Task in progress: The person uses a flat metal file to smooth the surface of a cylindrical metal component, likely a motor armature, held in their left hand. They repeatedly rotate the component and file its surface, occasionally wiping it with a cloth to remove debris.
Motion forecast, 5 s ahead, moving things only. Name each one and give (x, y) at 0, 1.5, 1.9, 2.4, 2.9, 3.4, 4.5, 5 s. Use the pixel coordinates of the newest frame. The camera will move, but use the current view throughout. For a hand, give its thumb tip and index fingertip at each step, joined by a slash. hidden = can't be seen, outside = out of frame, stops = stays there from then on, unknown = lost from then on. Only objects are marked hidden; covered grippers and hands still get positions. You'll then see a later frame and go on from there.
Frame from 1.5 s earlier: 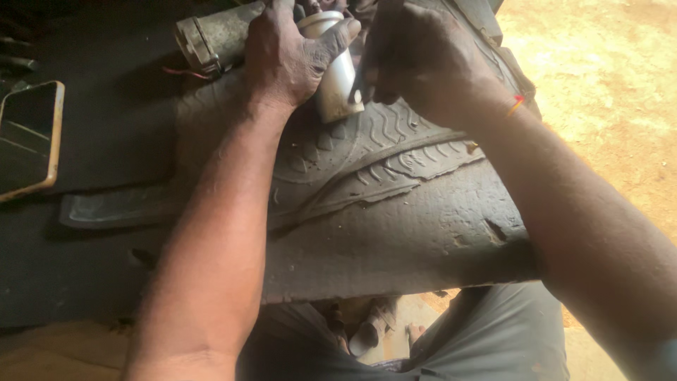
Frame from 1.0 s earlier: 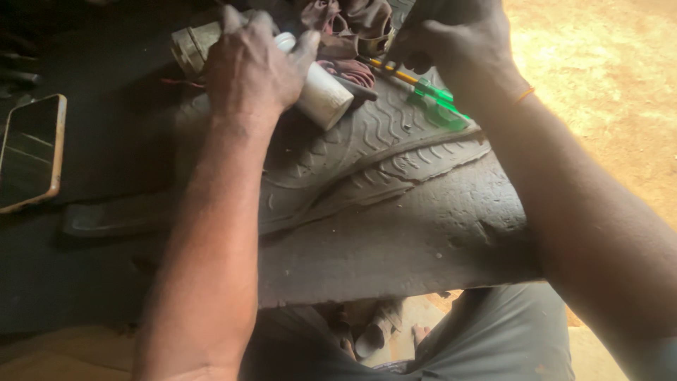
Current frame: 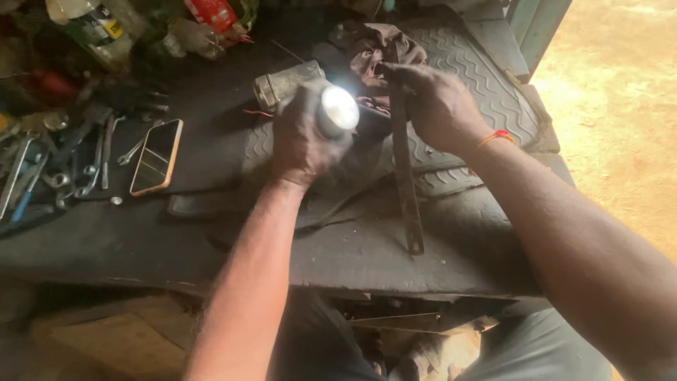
flat metal hacksaw blade: (404, 153) (450, 226) (458, 227) (453, 230) (454, 232) stops
left hand: (350, 118)/(329, 82) (354, 126)/(329, 93) (351, 134)/(327, 97) (353, 132)/(326, 93) (353, 133)/(328, 91) (353, 128)/(328, 87) (355, 137)/(328, 99) (348, 133)/(324, 100)
right hand: (408, 94)/(389, 70) (350, 141)/(342, 117) (352, 141)/(345, 122) (346, 145)/(338, 119) (344, 145)/(337, 119) (347, 144)/(339, 119) (348, 148)/(341, 126) (349, 147)/(342, 125)

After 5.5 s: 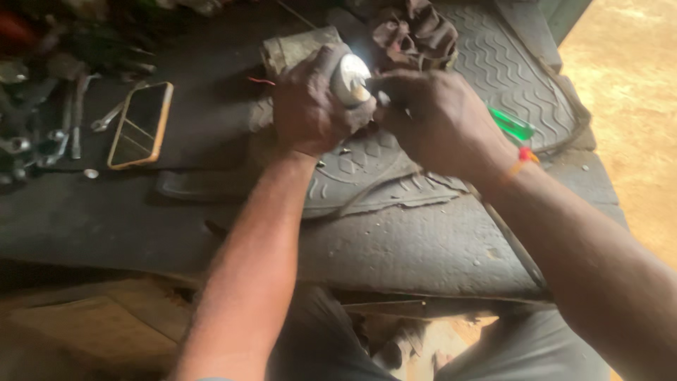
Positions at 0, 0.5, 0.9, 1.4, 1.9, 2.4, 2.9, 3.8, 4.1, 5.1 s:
white cylindrical component: (350, 80) (350, 78) (350, 77) (356, 80) (353, 74) (341, 72) (348, 77) (361, 91) (367, 90) (373, 93)
flat metal hacksaw blade: (492, 215) (496, 226) (488, 217) (490, 220) (496, 222) (383, 82) (369, 98) hidden hidden hidden
left hand: (370, 97)/(347, 56) (372, 100)/(348, 52) (377, 97)/(349, 52) (372, 93)/(353, 44) (377, 92)/(350, 42) (367, 82)/(341, 47) (369, 101)/(346, 49) (385, 118)/(365, 72) (380, 113)/(369, 71) (384, 122)/(368, 75)
right hand: (380, 112)/(370, 87) (372, 119)/(362, 89) (377, 113)/(367, 84) (375, 115)/(367, 86) (377, 109)/(368, 81) (386, 106)/(370, 74) (366, 120)/(356, 86) (420, 79)/(417, 55) (415, 73)/(411, 53) (409, 88)/(397, 71)

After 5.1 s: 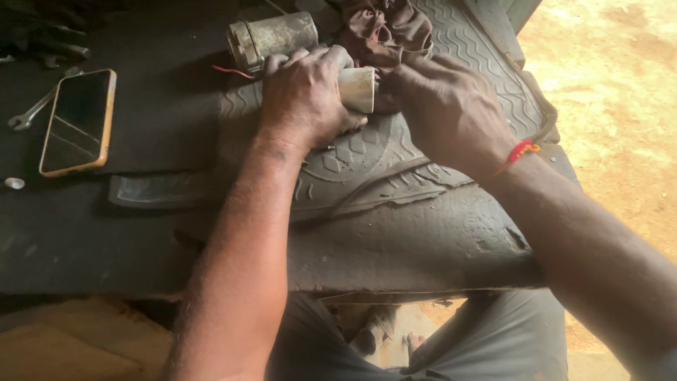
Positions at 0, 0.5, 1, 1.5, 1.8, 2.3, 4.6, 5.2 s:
flat metal hacksaw blade: hidden (517, 85) (514, 83) (516, 87) (521, 88) (510, 90) hidden (497, 90)
right hand: (396, 86)/(384, 68) (400, 85)/(384, 73) (397, 71)/(383, 61) (405, 73)/(396, 72) (408, 71)/(403, 72) (399, 70)/(392, 68) unknown

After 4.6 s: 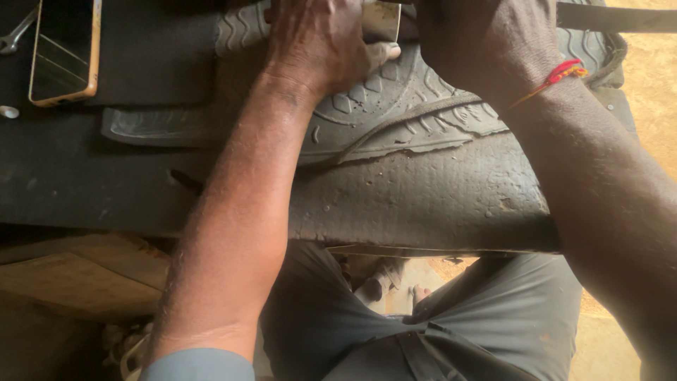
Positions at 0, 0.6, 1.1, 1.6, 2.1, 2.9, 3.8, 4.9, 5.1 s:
flat metal hacksaw blade: hidden (569, 18) (565, 18) (572, 21) (580, 24) (577, 34) (625, 39) (602, 40) (601, 36)

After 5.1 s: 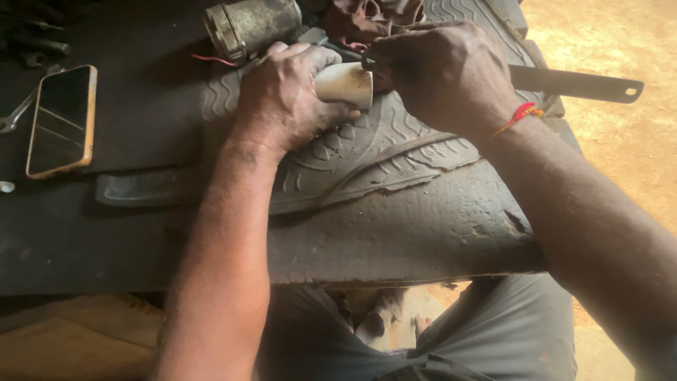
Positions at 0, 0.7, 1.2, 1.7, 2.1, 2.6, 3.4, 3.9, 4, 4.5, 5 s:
white cylindrical component: (341, 85) (341, 87) (340, 86) (339, 87) (342, 87) (341, 85) (280, 15) (302, 26) (315, 34) (327, 61) (316, 87)
flat metal hacksaw blade: (518, 78) (511, 82) (514, 81) (508, 84) (518, 81) (517, 79) (440, 143) stops
reddish cloth rag: (381, 79) (381, 79) (381, 79) (381, 79) (381, 79) (381, 79) (381, 79) (340, 78) (343, 77) (387, 6) (334, 54)
left hand: (357, 119)/(337, 66) (358, 116)/(340, 65) (360, 119)/(337, 65) (362, 120)/(340, 65) (364, 122)/(341, 67) (362, 119)/(341, 66) (314, 44)/outside (330, 60)/outside (339, 69)/outside (349, 94)/(319, 25) (338, 90)/(327, 19)
right hand: (387, 64)/(370, 55) (383, 70)/(364, 66) (393, 64)/(375, 74) (382, 75)/(362, 73) (380, 74)/(367, 69) (387, 72)/(374, 63) (337, 154)/(319, 117) (370, 67)/(379, 54) (372, 64)/(379, 52) outside (336, 93)/(327, 29)

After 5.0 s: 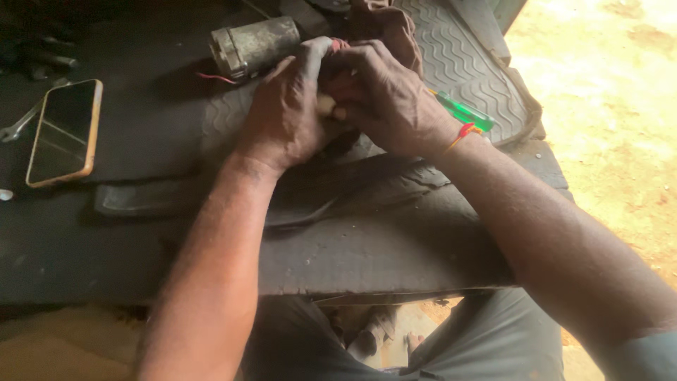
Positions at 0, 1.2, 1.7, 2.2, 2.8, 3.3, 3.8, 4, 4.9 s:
white cylindrical component: (323, 104) (351, 84) (372, 33) (322, 21) (344, 38) (355, 46) (358, 67) (365, 72) (393, 91)
reddish cloth rag: (341, 74) (373, 64) (420, 28) (374, 33) (397, 20) (402, 42) (395, 20) (359, 34) (407, 123)
left hand: (343, 106)/(334, 43) (338, 78)/(342, 15) (375, 76)/(361, 38) outside (352, 23)/outside (366, 29)/(374, 6) (341, 11)/(345, 3) (357, 44)/(340, 18) (379, 43)/(376, 52)
right hand: (342, 109)/(334, 52) (354, 89)/(354, 32) (408, 21)/(402, 6) (363, 73)/(383, 17) (397, 26)/outside (400, 33)/(384, 26) (422, 14)/outside (345, 94)/(361, 51) (414, 23)/(398, 36)

